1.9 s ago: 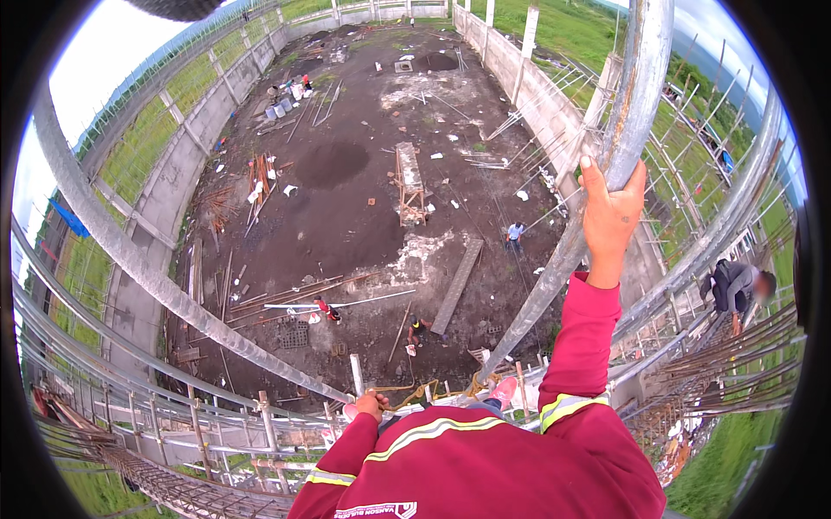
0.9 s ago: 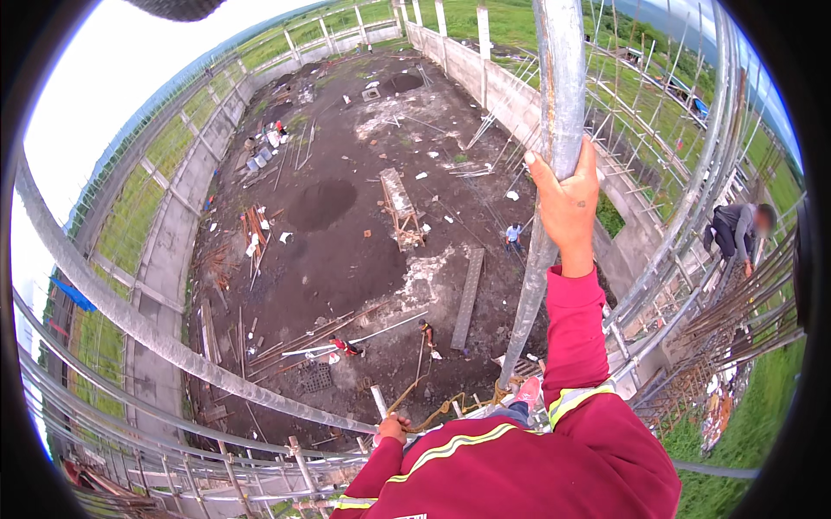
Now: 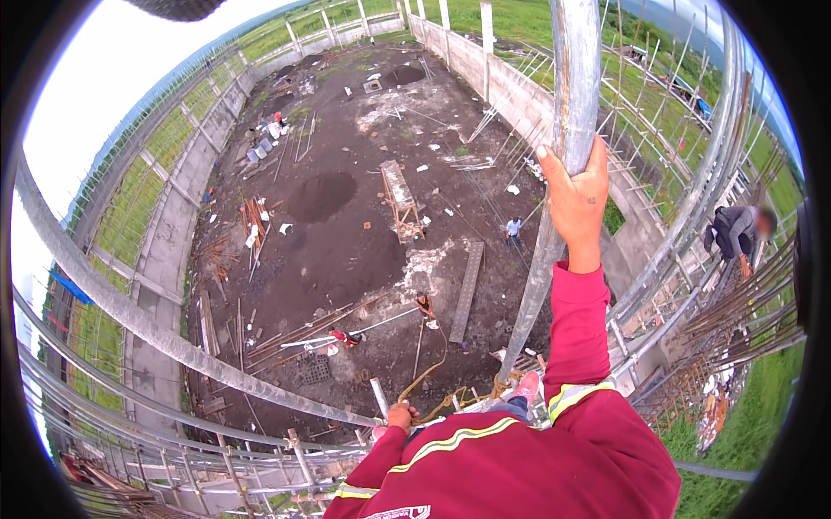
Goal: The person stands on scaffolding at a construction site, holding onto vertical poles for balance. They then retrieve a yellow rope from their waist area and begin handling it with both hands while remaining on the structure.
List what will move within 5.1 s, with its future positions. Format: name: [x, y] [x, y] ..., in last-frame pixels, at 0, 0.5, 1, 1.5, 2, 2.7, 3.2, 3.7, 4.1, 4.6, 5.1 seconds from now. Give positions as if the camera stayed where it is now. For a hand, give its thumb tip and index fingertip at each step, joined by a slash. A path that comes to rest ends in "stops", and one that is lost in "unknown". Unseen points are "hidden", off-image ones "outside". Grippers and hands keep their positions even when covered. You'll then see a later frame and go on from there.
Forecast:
yellow rope: [408, 389] [414, 386] [396, 368] [431, 394] [431, 383] [432, 356] [426, 425] [455, 389] [441, 393] [432, 406] [437, 413]
white and red plastic bag: [431, 324] [431, 324] [431, 324] [431, 324] [431, 324] [439, 313] [428, 315] [419, 316] [416, 326] [419, 346] [433, 379]
left hand: [404, 400]/[409, 405] [408, 401]/[411, 407] [397, 386]/[399, 389] [440, 406]/[440, 412] [440, 398]/[440, 407] [419, 390]/[451, 400] [405, 380]/[413, 382] [467, 413]/[473, 419] [451, 409]/[435, 401] [420, 372]/[423, 379] [410, 397]/[419, 411]
right hand: [545, 148]/[569, 135] [543, 149]/[570, 132] [567, 140]/[589, 136] [602, 127]/[615, 129] [604, 163]/[637, 147] [432, 367]/[427, 370] [479, 412]/[484, 418] [446, 375]/[447, 379] [441, 401]/[448, 410] [428, 413]/[448, 422] [468, 398]/[478, 414]

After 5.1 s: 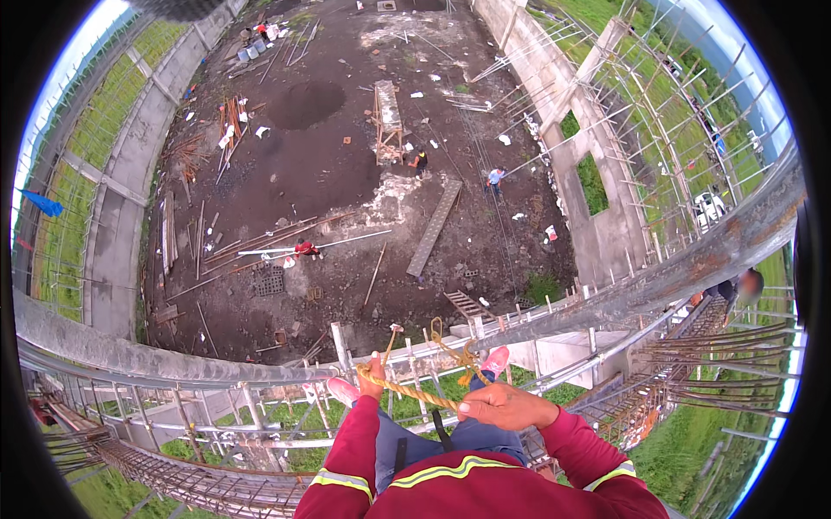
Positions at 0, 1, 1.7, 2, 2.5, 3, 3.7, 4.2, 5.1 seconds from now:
yellow rope: [409, 391] [416, 430] [403, 406] [376, 413] [412, 375] [426, 381] [409, 420] [400, 418] [408, 389]
white and red plastic bag: [396, 328] [393, 337] [390, 316] [390, 306] [396, 290] [401, 286] [400, 301] [404, 319] [376, 353]
left hand: [374, 355]/[382, 371] [432, 424]/[430, 430] [404, 373]/[399, 363] [372, 353]/[379, 369] [416, 373]/[422, 386] [422, 424]/[433, 428] [384, 348]/[396, 352] [358, 346]/[369, 347] [395, 381]/[417, 382]
right hand: [463, 407]/[466, 418] [392, 379]/[399, 387] [397, 427]/[389, 431] [420, 448]/[416, 447] [404, 374]/[413, 344] [404, 321]/[407, 335] [424, 438]/[432, 442] [460, 390]/[441, 385] [420, 396]/[422, 407]

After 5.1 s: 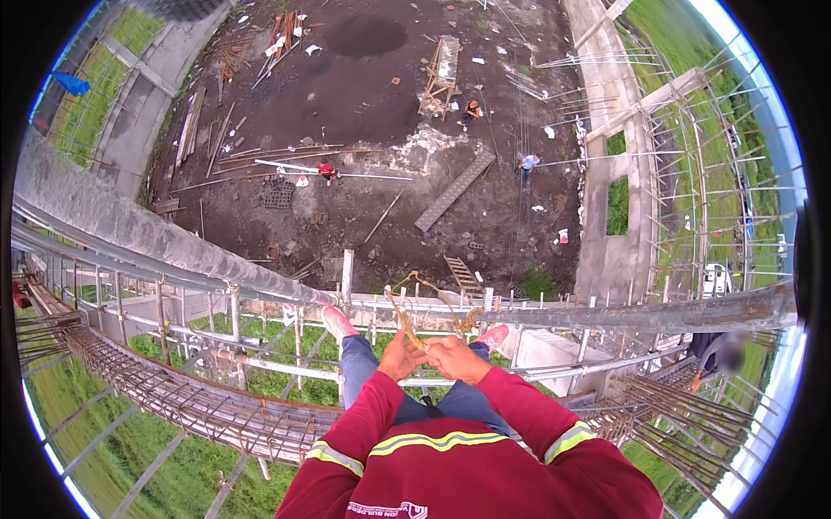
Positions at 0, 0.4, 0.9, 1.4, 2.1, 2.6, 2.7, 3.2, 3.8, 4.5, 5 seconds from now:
yellow rope: [413, 337] [443, 379] [431, 341] [455, 359] [488, 350] [447, 347] [452, 324] [445, 315] [448, 328] [463, 372] [440, 317]
white and red plastic bag: [388, 292] [394, 302] [370, 295] [359, 282] [387, 251] [406, 243] [411, 244] [409, 256] [398, 285] [374, 299] [379, 280]
left hand: [399, 326]/[418, 333] [402, 314]/[403, 316] [462, 354]/[468, 359] [406, 305]/[412, 305] [438, 322]/[467, 335] [409, 262]/[421, 265] [441, 288]/[454, 295] [408, 292]/[428, 310] [460, 334]/[469, 339] [422, 318]/[425, 322] [463, 341]/[469, 349]
right hand: [429, 349]/[427, 360] [515, 392]/[506, 392] [426, 310]/[424, 318] [518, 400]/[502, 396] [455, 297]/[450, 302] [511, 339]/[509, 343] [480, 295]/[472, 311] [472, 340]/[465, 352] [439, 288]/[433, 305] [501, 395]/[488, 389] [446, 301]/[440, 316]

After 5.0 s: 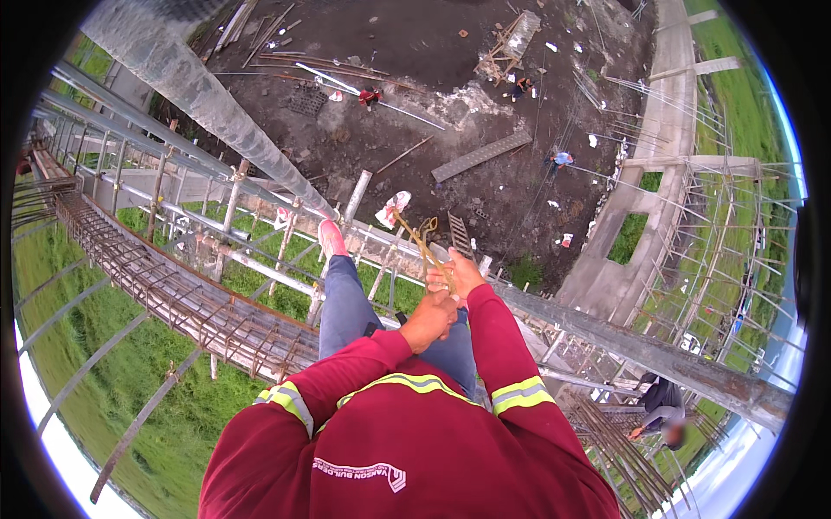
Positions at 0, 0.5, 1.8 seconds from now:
yellow rope: [439, 266] [441, 304] [439, 332]
white and red plastic bag: [392, 209] [418, 193] [402, 226]
left hand: [456, 297]/[459, 307] [422, 233]/[433, 247] [419, 257]/[417, 261]
right hand: [448, 253]/[437, 265] [468, 324]/[452, 316] [497, 359]/[478, 350]

